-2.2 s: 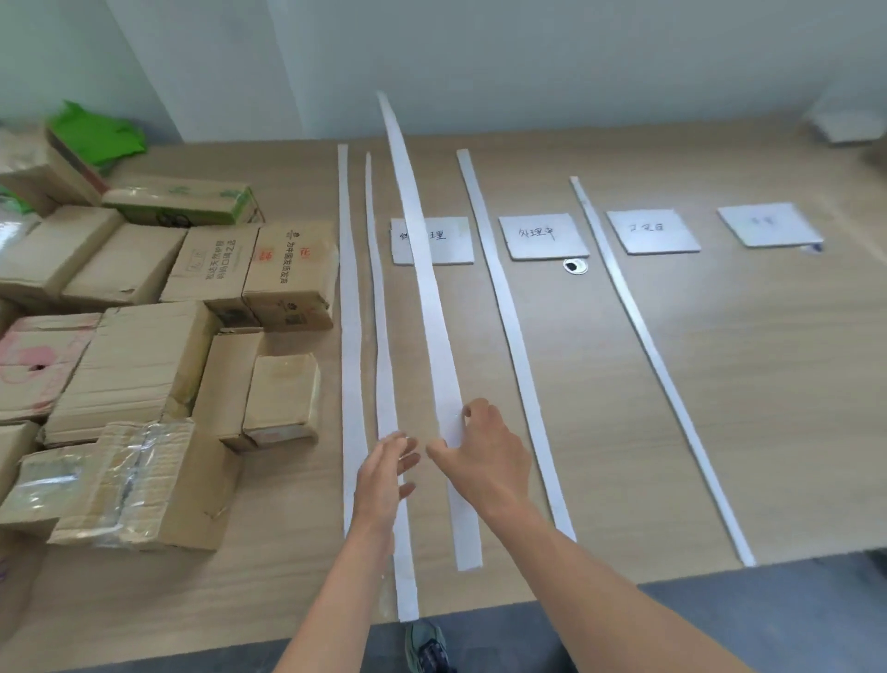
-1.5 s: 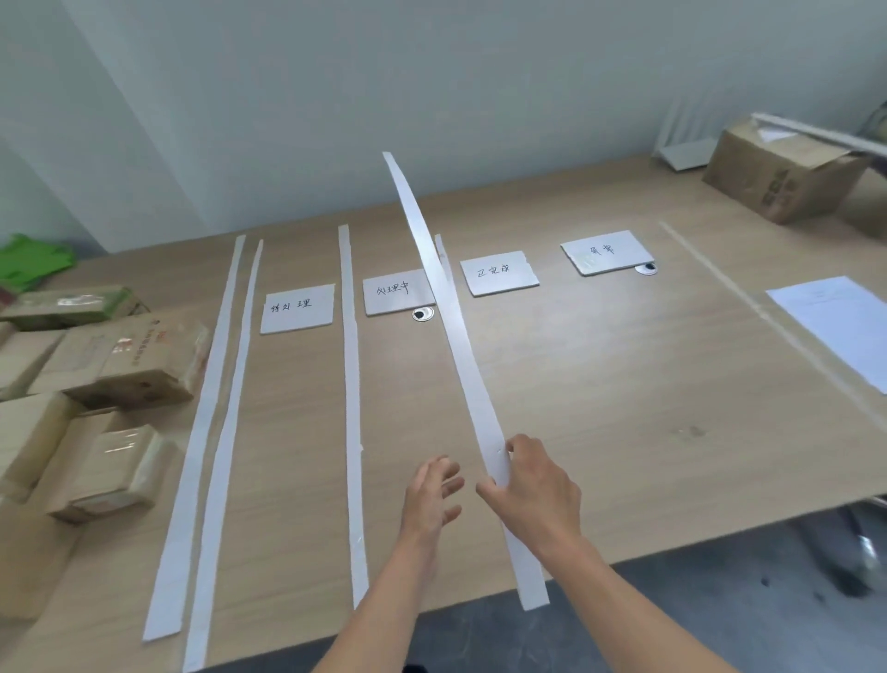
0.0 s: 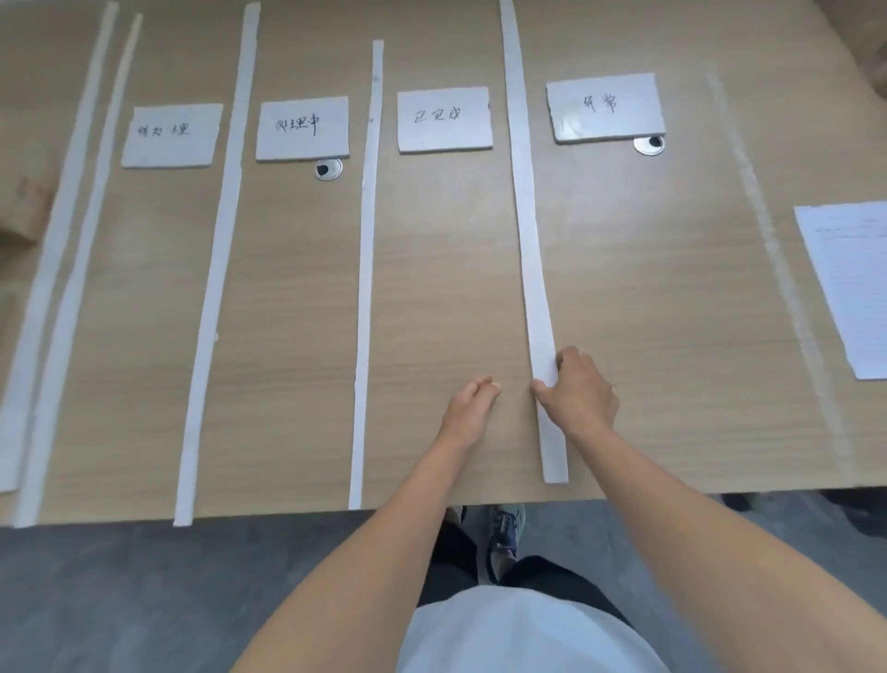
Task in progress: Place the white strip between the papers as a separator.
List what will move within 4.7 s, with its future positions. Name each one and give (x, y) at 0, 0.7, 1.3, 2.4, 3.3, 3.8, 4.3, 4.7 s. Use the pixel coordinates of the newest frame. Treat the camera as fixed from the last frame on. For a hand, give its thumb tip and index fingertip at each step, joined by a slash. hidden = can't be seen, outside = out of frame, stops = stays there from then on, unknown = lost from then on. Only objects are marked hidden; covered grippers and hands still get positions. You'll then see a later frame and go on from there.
long tapered white strip: (53, 250) (53, 250) (53, 250) (53, 250) (53, 250) (55, 259) (48, 260) (64, 193)
left hand: (505, 381)/(495, 380) (515, 391)/(504, 386) (310, 368)/(320, 356) outside outside outside outside outside
right hand: (538, 379)/(559, 369) (546, 390)/(568, 379) (399, 349)/(416, 318) outside/(16, 403) outside/(16, 389) outside/(14, 400) outside outside

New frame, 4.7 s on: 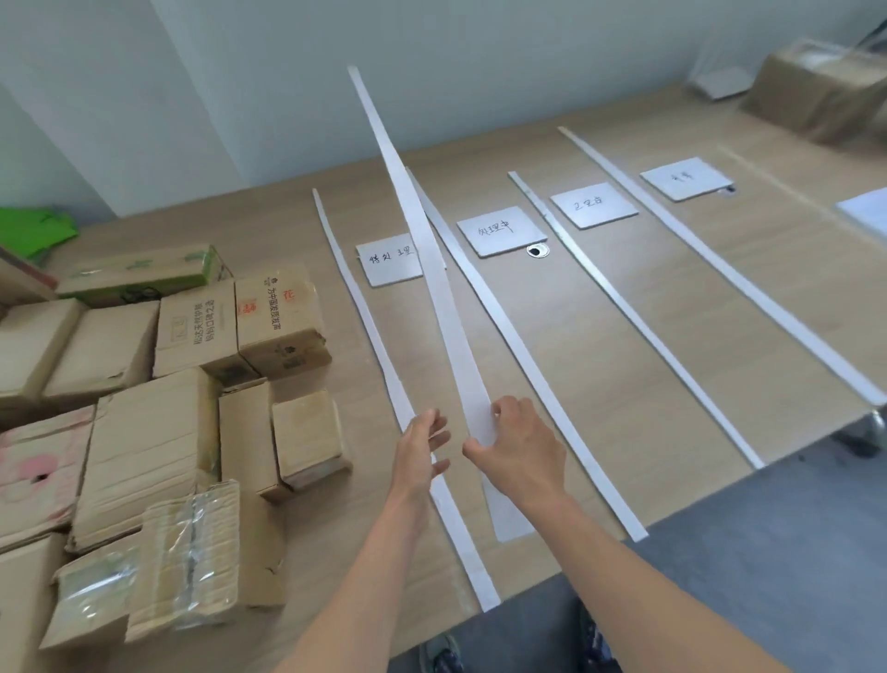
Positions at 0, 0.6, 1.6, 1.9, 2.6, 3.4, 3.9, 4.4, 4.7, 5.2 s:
long tapered white strip: (437, 284) (641, 229) (782, 188) (805, 181) (826, 198) (825, 233) (829, 235) (831, 203) stops
left hand: (432, 414)/(449, 417) (683, 347)/(688, 354) (832, 252)/(839, 266) (864, 236)/(867, 249) outside outside outside outside outside outside
right hand: (469, 434)/(494, 417) (728, 386)/(745, 363) (883, 298)/outside outside outside outside outside outside outside outside

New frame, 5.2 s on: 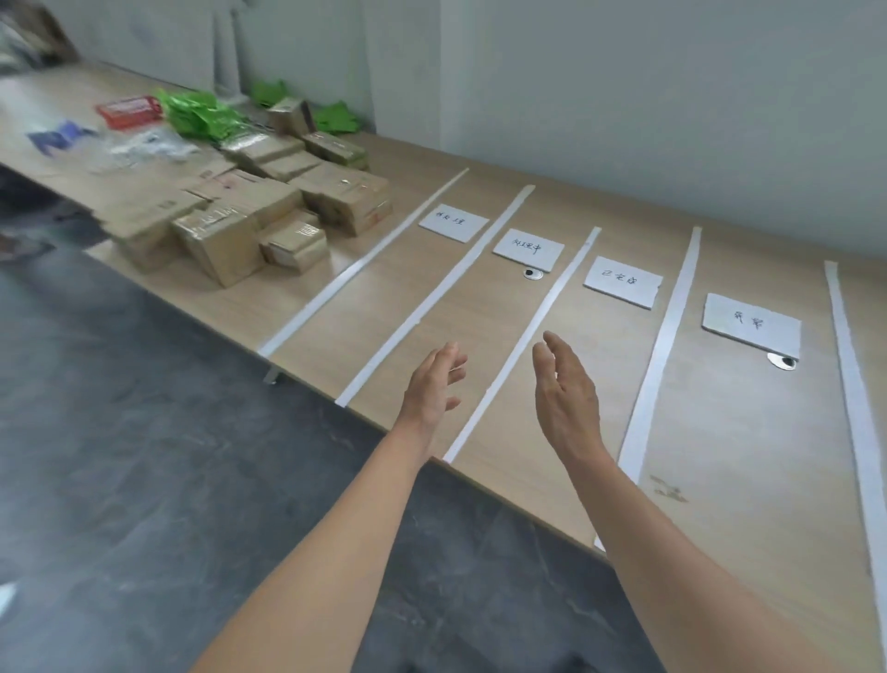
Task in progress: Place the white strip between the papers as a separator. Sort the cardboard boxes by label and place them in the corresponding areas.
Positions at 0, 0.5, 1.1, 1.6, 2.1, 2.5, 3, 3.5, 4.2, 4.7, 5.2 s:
tall taped cardboard box labeled 处理中: (219, 243) (219, 243) (219, 243) (219, 243) (219, 243) (223, 244) (228, 251) (208, 253) (186, 216) (196, 212) (197, 209)
left hand: (452, 344)/(465, 347) (293, 328)/(317, 332) (181, 257)/(202, 264) (134, 211)/(155, 222) (158, 194)/(176, 208) (196, 195)/(201, 204) (204, 197)/(210, 221) (179, 197)/(199, 230) (159, 172)/(181, 193) (165, 173)/(193, 188) (168, 174)/(197, 188)
right hand: (546, 344)/(548, 330) (377, 313)/(390, 303) (259, 257)/(276, 255) (203, 223)/(224, 226) (199, 210)/(223, 217) (231, 210)/(238, 226) (230, 203)/(233, 225) (205, 207)/(210, 223) (176, 181)/(193, 195) (195, 192)/(195, 195) (198, 201)/(196, 191)

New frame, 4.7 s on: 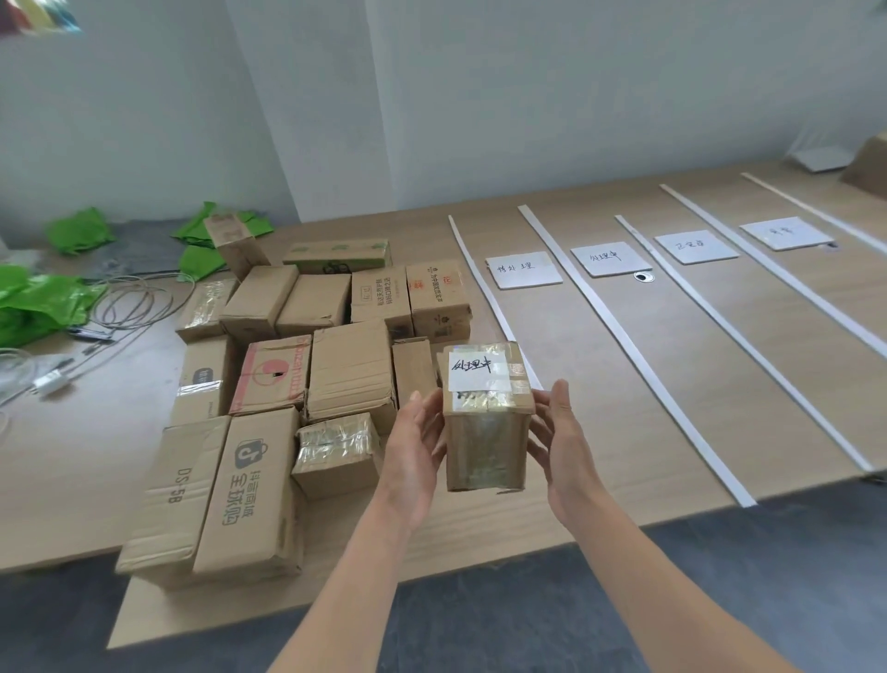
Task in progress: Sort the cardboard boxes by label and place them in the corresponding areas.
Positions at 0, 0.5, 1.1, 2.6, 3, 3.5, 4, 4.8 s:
tall taped cardboard box labeled 处理中: (486, 416) (511, 411) (637, 376) (649, 273) (639, 279) stops
left hand: (422, 393)/(451, 389) (463, 387)/(503, 380) (622, 347)/(655, 338) (639, 250)/(661, 249) (632, 257)/(648, 257) (638, 240)/(618, 255) (654, 254)/(626, 272) (422, 413)/(421, 415)
right hand: (558, 383)/(513, 391) (575, 393)/(525, 385) (720, 351)/(668, 352) (698, 240)/(659, 255) (688, 251)/(653, 263) (728, 212)/(698, 223) (717, 230)/(674, 237) (510, 361)/(478, 362)

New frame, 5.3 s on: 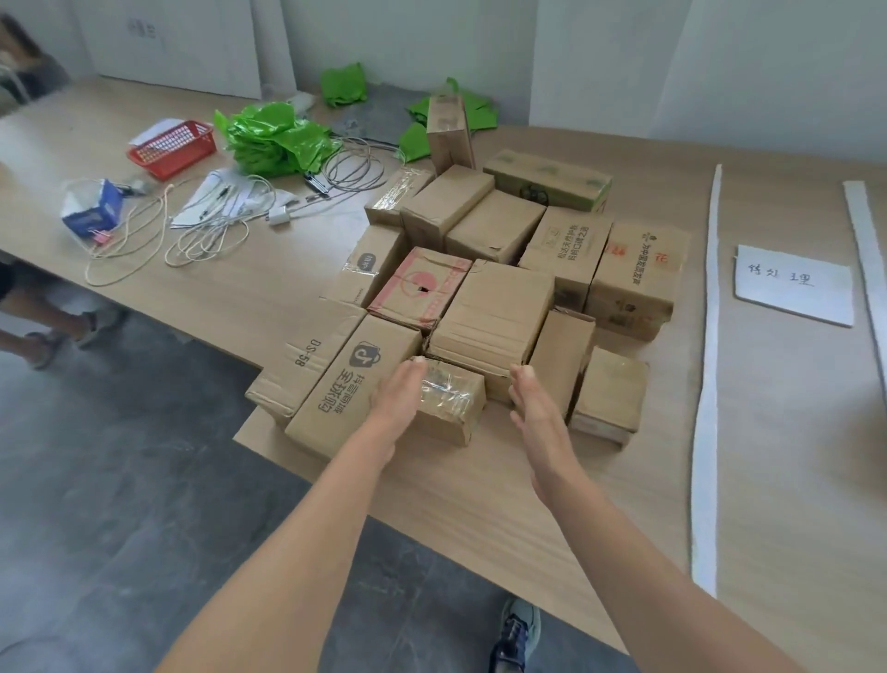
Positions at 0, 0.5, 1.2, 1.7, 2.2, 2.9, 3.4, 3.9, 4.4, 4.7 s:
small taped cardboard box labeled 已完成: (449, 400) (455, 404) (481, 418) (526, 408) (539, 395) (754, 477) outside outside outside outside
left hand: (423, 355)/(420, 357) (438, 351)/(433, 366) (425, 365)/(458, 398) (455, 356)/(485, 384) (471, 343)/(506, 356) (705, 414)/(771, 448) outside outside outside outside
right hand: (522, 363)/(510, 361) (491, 355)/(480, 369) (549, 413)/(505, 407) (624, 431)/(566, 405) (638, 429)/(595, 395) outside outside outside outside outside

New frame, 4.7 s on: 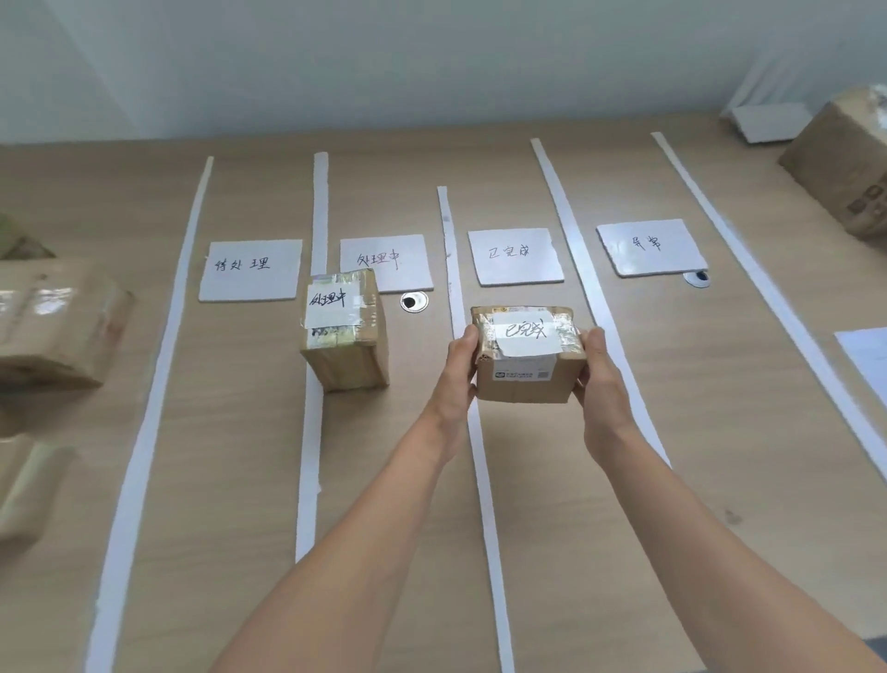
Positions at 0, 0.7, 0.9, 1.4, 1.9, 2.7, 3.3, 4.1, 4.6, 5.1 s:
small taped cardboard box labeled 已完成: (527, 354) (520, 304) (518, 307) (523, 315) (523, 315) hidden hidden hidden hidden hidden
left hand: (475, 325)/(500, 331) (482, 290)/(506, 292) (480, 295)/(494, 302) (473, 284)/(462, 297) (341, 403)/(367, 371) outside outside outside outside outside
right hand: (596, 330)/(556, 329) (562, 287)/(532, 289) (562, 281)/(536, 289) (613, 270)/(585, 267) (520, 344)/(479, 324) outside outside outside outside outside

